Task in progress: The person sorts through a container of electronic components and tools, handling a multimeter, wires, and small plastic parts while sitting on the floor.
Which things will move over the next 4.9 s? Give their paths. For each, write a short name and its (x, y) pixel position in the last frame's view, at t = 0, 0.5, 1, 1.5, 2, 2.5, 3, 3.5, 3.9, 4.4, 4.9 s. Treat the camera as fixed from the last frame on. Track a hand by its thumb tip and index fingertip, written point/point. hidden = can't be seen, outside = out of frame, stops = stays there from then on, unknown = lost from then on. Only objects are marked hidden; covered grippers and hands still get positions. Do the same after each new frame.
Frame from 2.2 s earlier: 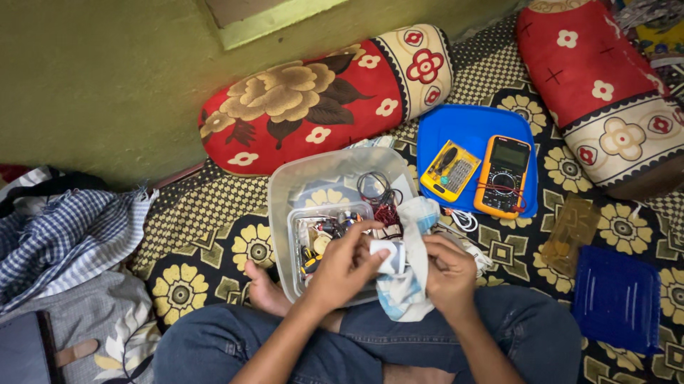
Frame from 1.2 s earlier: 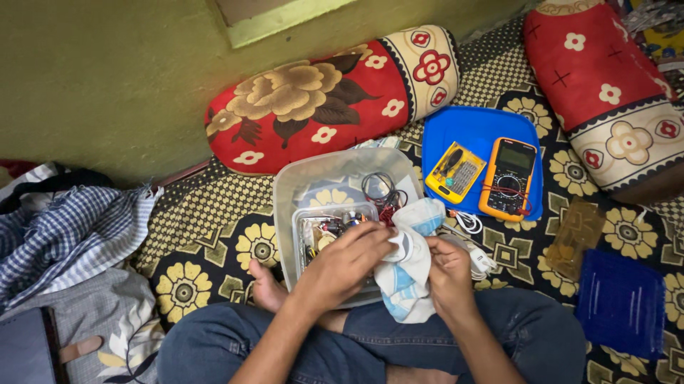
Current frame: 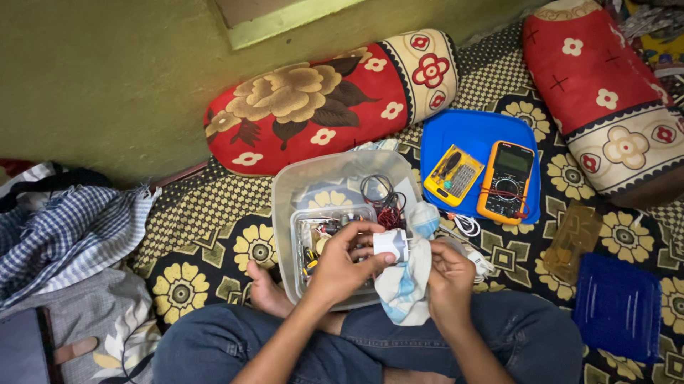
white round plug adapter: (390, 245) (388, 247) (404, 259) (393, 249) (381, 251) hidden hidden hidden hidden hidden hidden
white and blue cloth: (409, 272) (407, 268) (409, 268) (404, 277) (408, 268) (392, 287) (392, 292) (393, 281) (387, 287) stops
left hand: (390, 258)/(383, 231) (395, 267)/(387, 238) (405, 286)/(409, 260) (400, 273)/(390, 228) (395, 270)/(384, 236) (372, 249)/(387, 271) (380, 251)/(397, 261) (366, 252)/(384, 259) (369, 254)/(374, 255) (369, 247)/(367, 246) (364, 247)/(367, 249)
right hand: (421, 258)/(417, 247) (405, 263)/(411, 231) (429, 256)/(420, 243) (420, 250)/(411, 233) (421, 279)/(411, 264) (381, 297)/(388, 260) (382, 280)/(396, 254) (383, 298)/(369, 291) (384, 274)/(385, 261) (386, 269)/(389, 249) (390, 284)/(387, 253)

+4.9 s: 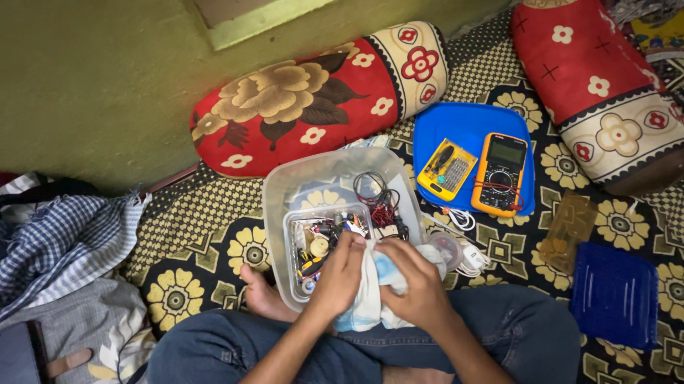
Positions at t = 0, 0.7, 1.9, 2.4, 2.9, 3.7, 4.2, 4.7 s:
white round plug adapter: hidden hidden hidden (345, 243) (349, 230) (329, 227) (334, 217) (326, 210)
white and blue cloth: (383, 286) (383, 286) (401, 262) (410, 278) (550, 241) (489, 227) (490, 217) (493, 214)
left hand: (359, 244)/(362, 246) (365, 246)/(369, 248) (344, 241)/(355, 241) (322, 223)/(340, 227) (328, 227)/(348, 211) (321, 219)/(332, 211) (333, 214)/(347, 215) (339, 213)/(327, 200)
right hand: (386, 281)/(381, 249) (380, 283)/(383, 252) (393, 283)/(383, 251) (456, 266)/(460, 248) (613, 232)/(641, 224) (517, 214)/(518, 202) (481, 217)/(481, 212) (479, 219)/(479, 213)

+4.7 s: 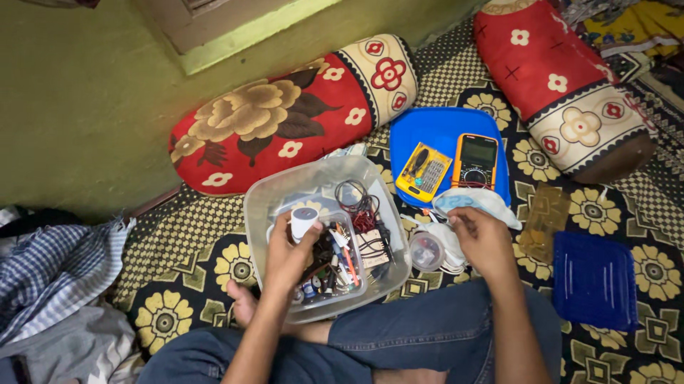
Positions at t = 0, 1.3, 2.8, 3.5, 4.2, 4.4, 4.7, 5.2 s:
white round plug adapter: (305, 223) (285, 202) (288, 190) (290, 187) (276, 177) (254, 168) (232, 167) (240, 170)
white and blue cloth: (468, 213) (469, 226) (545, 220) stops
orange multimeter: (476, 169) (476, 169) (473, 177) (471, 177) (459, 143) (355, 170) (297, 201) (299, 198)
left hand: (317, 224)/(305, 213) (286, 213)/(280, 193) (291, 193)/(283, 175) (292, 190)/(285, 174) (275, 182)/(269, 162) (252, 173)/(248, 152) (229, 166)/(222, 149) (239, 165)/(234, 153)
right hand: (452, 218)/(452, 213) (468, 214)/(468, 209) (475, 183)/(498, 181) (469, 190)/(472, 194) (466, 177)/(487, 155) (384, 192)/(384, 163) (333, 205)/(315, 182) (328, 198)/(326, 168)

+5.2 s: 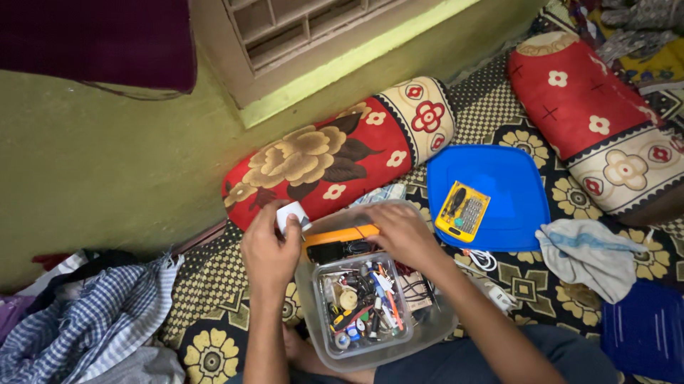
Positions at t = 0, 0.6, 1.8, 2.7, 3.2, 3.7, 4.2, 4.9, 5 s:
white round plug adapter: (292, 219) (310, 234) (311, 249) (323, 251) (301, 247) (317, 258) (311, 281) hidden hidden
small white rectangular module: (384, 282) (384, 282) (392, 279) (395, 272) (364, 277) (371, 269) stops
blue pen-shaped tool: (379, 291) (379, 291) (379, 291) (379, 291) (379, 291) (377, 285) (402, 270) (402, 249) (402, 250)
left hand: (291, 215)/(286, 203) (309, 222)/(301, 233) (321, 236)/(296, 245) (336, 263)/(323, 237) (323, 238)/(309, 247) (339, 253)/(329, 259) (368, 307)/(365, 294) (377, 255)/(372, 246) (375, 254)/(371, 248)
right hand: (370, 239)/(368, 210) (415, 289)/(416, 282) (404, 281)/(391, 273) (399, 279)/(394, 263) (373, 294)/(373, 273) (397, 302)/(399, 296) (436, 253)/(432, 263) (441, 249)/(436, 254) (439, 252)/(434, 254)

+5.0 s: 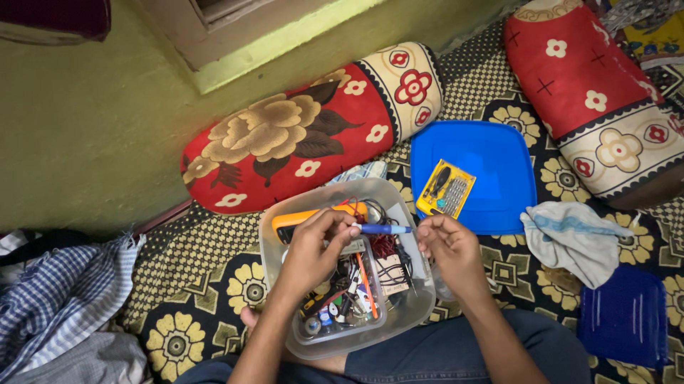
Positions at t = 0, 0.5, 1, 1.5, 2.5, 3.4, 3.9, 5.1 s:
white and blue cloth: (573, 239) (573, 239) (573, 239) (583, 245) (455, 228) (443, 229) (438, 232) (431, 241)
blue pen-shaped tool: (384, 229) (383, 230) (378, 232) (393, 244) (376, 230) (347, 230) (332, 230) (352, 250)
left hand: (356, 233)/(351, 226) (354, 231)/(350, 226) (356, 232)/(355, 220) (364, 239)/(365, 224) (373, 233)/(374, 232) (349, 232)/(348, 252) (308, 211)/(307, 235) (341, 218)/(331, 242)
right hand: (423, 229)/(418, 231) (422, 230)/(416, 235) (525, 205)/(530, 196) (547, 214)/(555, 214) (379, 249)/(380, 233) (377, 265)/(371, 242) (414, 237)/(410, 222) (360, 266)/(361, 276)

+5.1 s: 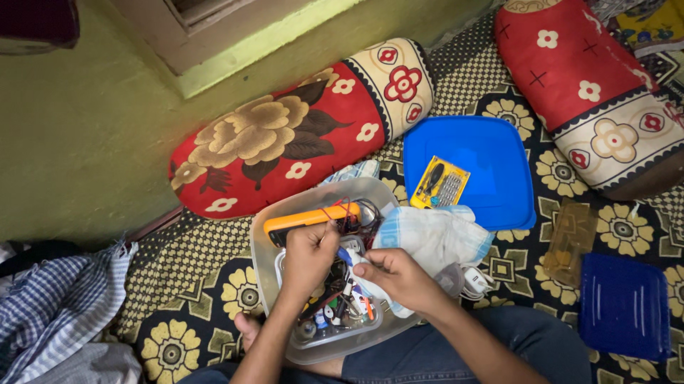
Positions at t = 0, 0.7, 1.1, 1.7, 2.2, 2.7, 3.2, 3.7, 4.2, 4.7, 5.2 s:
white and blue cloth: (427, 243) (424, 253) (425, 253) (425, 254) (421, 251) (421, 254) (421, 251) (423, 252) (438, 242) (417, 243) (412, 240)
blue pen-shaped tool: (345, 256) (336, 249) (344, 238) (361, 249) (356, 241) (365, 240) (366, 238) (363, 236) (364, 238) (358, 241) (353, 244)
left hand: (334, 223)/(325, 248) (321, 214)/(313, 234) (331, 232)/(329, 227) (358, 244)/(349, 244) (352, 232)/(349, 240) (351, 237)/(358, 222) (364, 247)/(363, 217) (362, 246)/(366, 228) (358, 240)/(365, 233) (352, 251)/(362, 235) (351, 246)/(357, 237)
right hand: (357, 271)/(358, 280) (358, 261)/(350, 274) (374, 250)/(363, 259) (369, 263)/(361, 246) (385, 259)/(367, 240) (378, 254)/(372, 241) (377, 257)/(384, 245) (383, 250)/(380, 240) (461, 197)/(466, 192) (376, 258)/(349, 241) (425, 224)/(415, 213)

